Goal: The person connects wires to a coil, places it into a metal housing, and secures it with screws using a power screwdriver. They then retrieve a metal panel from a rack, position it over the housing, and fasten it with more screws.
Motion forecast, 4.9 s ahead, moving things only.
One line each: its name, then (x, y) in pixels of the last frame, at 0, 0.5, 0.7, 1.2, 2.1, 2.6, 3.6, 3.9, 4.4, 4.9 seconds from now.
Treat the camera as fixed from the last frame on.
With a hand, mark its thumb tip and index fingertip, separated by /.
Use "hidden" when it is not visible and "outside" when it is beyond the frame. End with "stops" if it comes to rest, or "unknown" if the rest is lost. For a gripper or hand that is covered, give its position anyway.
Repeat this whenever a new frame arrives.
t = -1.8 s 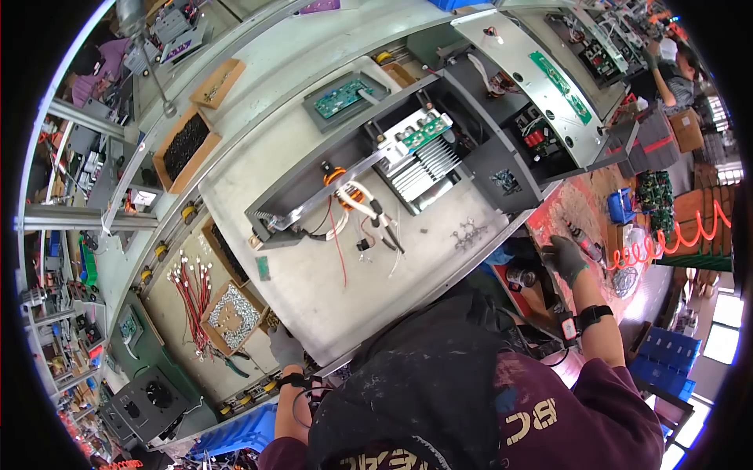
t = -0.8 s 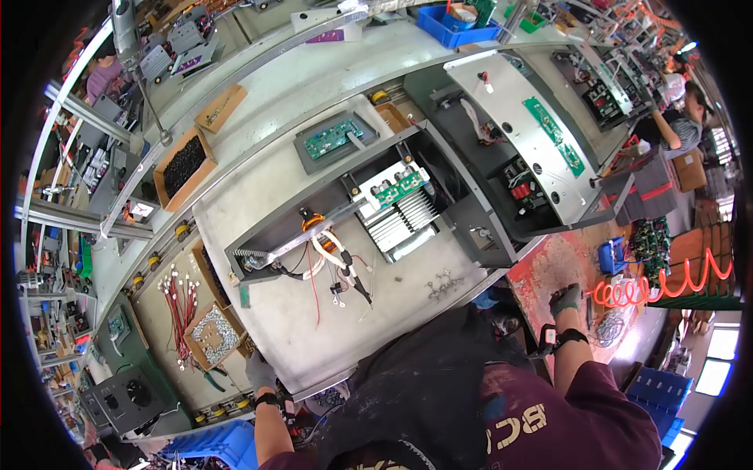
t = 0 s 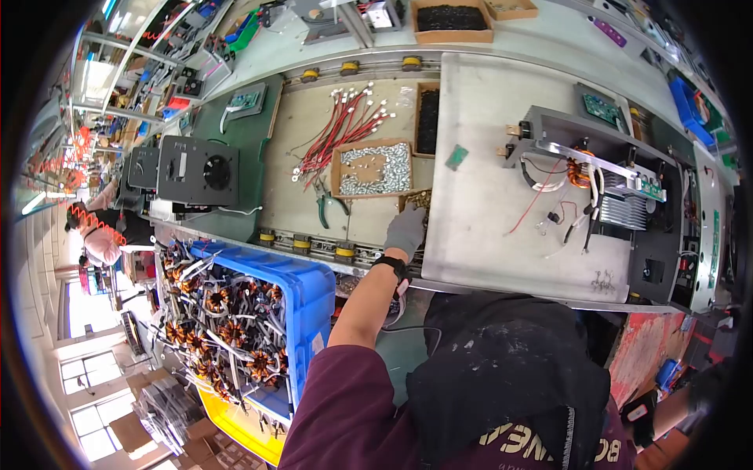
red power screwdriver: hidden hidden hidden (690, 314) (707, 254) (706, 265) (712, 239) (714, 201) (709, 187) (708, 185)
white cable with black sleeve: (591, 226) (591, 226) (591, 226) (591, 226) (591, 226) (611, 233) (635, 207) (643, 189) (641, 195) (640, 200)
left hand: (418, 223)/(419, 218) (417, 217)/(415, 210) (420, 229)/(421, 226) (477, 203)/(479, 201) (615, 213)/(602, 221) (611, 214)/(614, 214) (630, 202)/(634, 197) (635, 191)/(640, 182) (637, 205)/(638, 193) (636, 219)/(638, 199)

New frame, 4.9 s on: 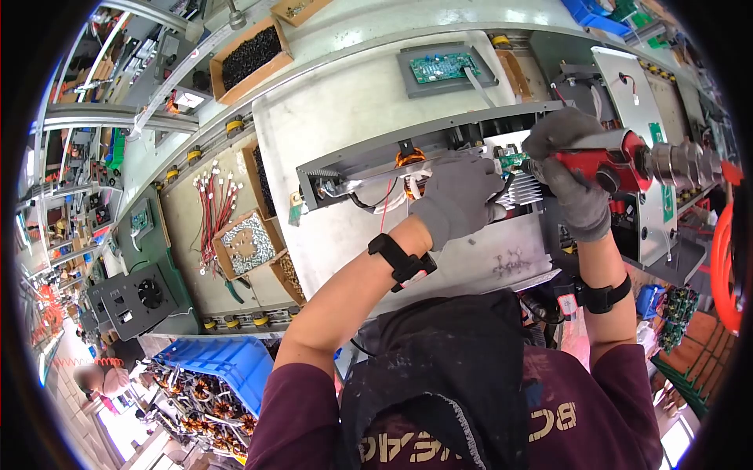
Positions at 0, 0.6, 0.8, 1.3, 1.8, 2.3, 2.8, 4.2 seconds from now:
red power screwdriver: (606, 164) (639, 317) (632, 349) (614, 388) (595, 408) (625, 347) (657, 317) (668, 207)
white cable with black sleeve: (500, 188) (509, 209) stops
white cable with black sleeve and ring terminal: hidden hidden hidden hidden hidden (439, 261) (509, 260) (475, 83)
left hand: (500, 215)/(499, 187) (471, 210)/(486, 217) (469, 217)/(485, 222) (463, 247)/(486, 253) (485, 224)/(490, 250) (420, 238)/(433, 225) (502, 263)/(498, 255) (490, 106)/(480, 115)
right hand: (539, 162)/(550, 130) (612, 323)/(652, 237) (597, 350)/(649, 273) (577, 381)/(630, 317) (547, 396)/(597, 344) (610, 338)/(642, 293) (648, 313)/(663, 272) (642, 180)/(657, 153)

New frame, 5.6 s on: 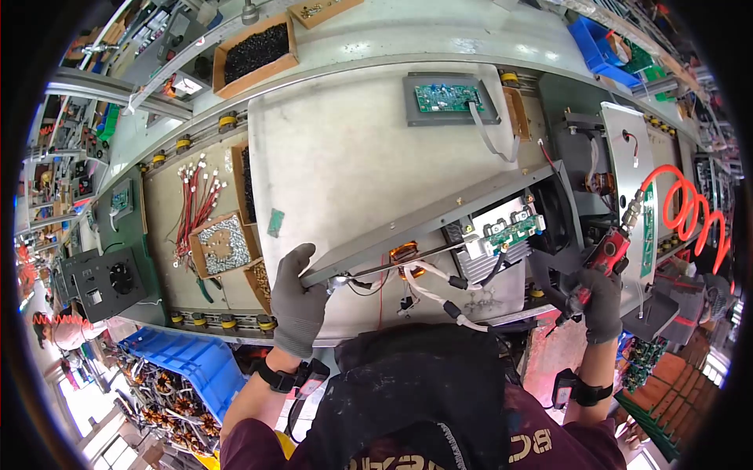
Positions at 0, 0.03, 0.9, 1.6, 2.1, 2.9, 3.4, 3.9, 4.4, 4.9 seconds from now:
red power screwdriver: (605, 258) (605, 258) (559, 361) hidden hidden hidden (555, 363) (559, 357) (616, 379) (600, 408)
dark gray metal housing with coil and heatsink: (459, 241) (460, 242) (456, 235) (417, 245) (428, 228) (431, 179) (436, 174) stops
white cable with black sleeve and ring terminal: (497, 335) (497, 335) (497, 335) (497, 335) (497, 335) (473, 270) stops
left hand: (310, 280)/(308, 250) (311, 280)/(310, 251) (321, 276)/(322, 262) (266, 265)/(276, 253) (282, 260)/(291, 245) (409, 248)/(419, 221) (400, 258)/(409, 244) (410, 222)/(407, 220) (462, 299)/(468, 305) (485, 304)/(480, 325)
right hand: (583, 278)/(583, 262) (583, 278)/(582, 262) (546, 367)/(559, 364) (595, 298)/(600, 299) (572, 257)/(578, 255) (577, 275)/(589, 259) (556, 346)/(574, 337) (550, 357)/(562, 360) (627, 391)/(629, 352) (603, 426)/(619, 378)

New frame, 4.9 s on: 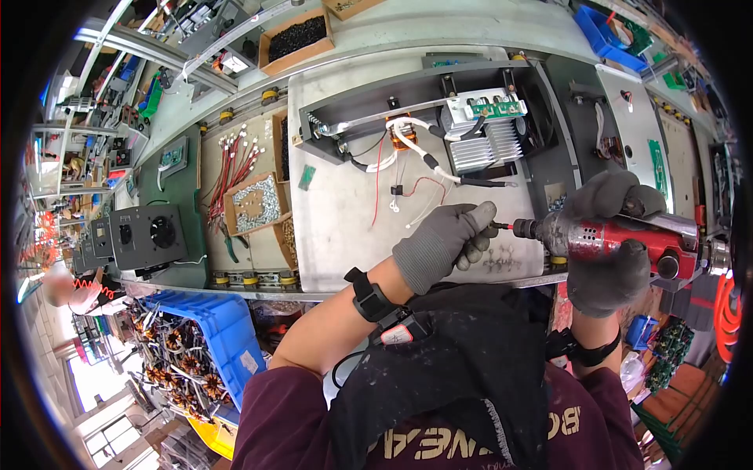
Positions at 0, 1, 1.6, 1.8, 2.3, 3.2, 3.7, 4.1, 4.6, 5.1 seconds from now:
red power screwdriver: (624, 241) (631, 109) (591, 81) (586, 84) (574, 65) (596, 86) (619, 90) (637, 109) hidden hidden
white cable with black sleeve and ring terminal: (482, 183) (503, 115) (507, 115) (508, 119) (506, 124) (586, 134) stops
large off-white work pallet: (412, 174) (412, 174) (412, 174) (412, 174) (412, 174) (412, 174) (429, 167) (469, 167) (493, 166) (493, 166)
left hand: (490, 200)/(490, 234) (499, 111)/(495, 114) (497, 113)/(492, 104) (495, 119)/(494, 111) (479, 128)/(485, 117) (428, 176)/(434, 149) (314, 239)/(309, 239) (349, 230)/(348, 230) (380, 227)/(382, 224) (377, 225)/(375, 221)
right hand: (636, 260)/(630, 203) (655, 115)/(643, 79) (566, 73)/(574, 56) (564, 72)/(569, 55) (541, 55)/(548, 40) (560, 87)/(554, 70) (583, 98)/(584, 75) (640, 95)/(634, 87) (663, 113)/(662, 100) (651, 94)/(650, 88)

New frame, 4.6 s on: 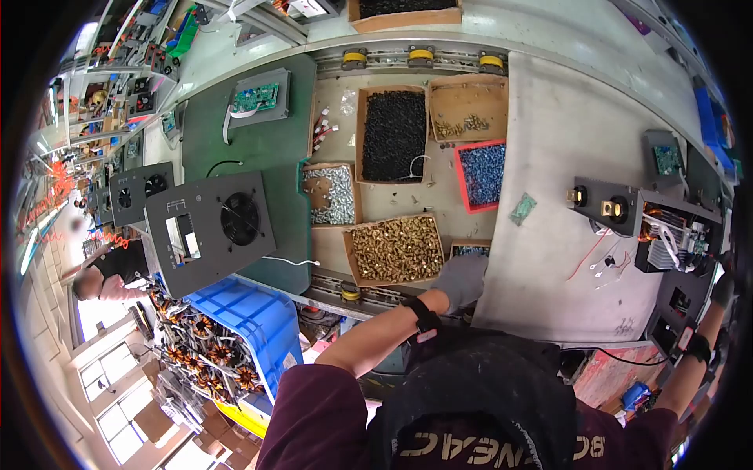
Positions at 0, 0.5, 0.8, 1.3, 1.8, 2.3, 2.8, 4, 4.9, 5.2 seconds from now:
red power screwdriver: hidden hidden hidden (729, 257) hidden hidden (695, 364) (704, 366) hidden hidden
left hand: (480, 276)/(480, 268) (474, 268)/(472, 261) (472, 265)/(475, 258) (477, 266)/(482, 260) (474, 266)/(477, 259) (566, 270)/(564, 265) (570, 262)/(577, 252) (655, 295)/(651, 309) (686, 244)/(695, 232) (686, 234)/(694, 226)

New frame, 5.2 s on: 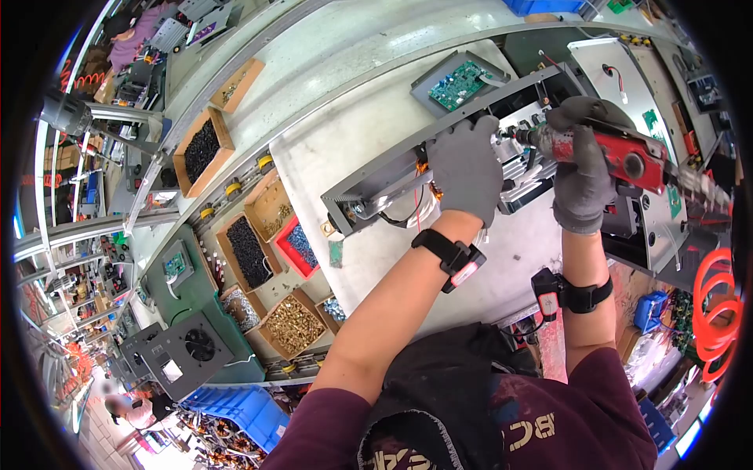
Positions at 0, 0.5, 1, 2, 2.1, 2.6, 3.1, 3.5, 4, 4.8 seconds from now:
red power screwdriver: (614, 155) (587, 114) (562, 92) (562, 118) (561, 123) (614, 168) (441, 379) (440, 456) (483, 422) (547, 319)
left hand: (481, 149)/(489, 128) (473, 148)/(473, 131) (474, 158)/(472, 160) (278, 277)/(277, 275) (266, 257)/(264, 254) (274, 216)/(276, 217) (311, 274)/(326, 274) (367, 311)/(395, 325) (397, 286)/(415, 316) (418, 270)/(420, 263)
right hand: (577, 132)/(595, 103) (535, 105)/(540, 79) (509, 96)/(520, 71) (562, 100)/(548, 87) (561, 112)/(547, 85) (591, 135)/(579, 83) (435, 397)/(455, 319) outside/(447, 408) (434, 419)/(467, 373) (514, 319)/(541, 245)

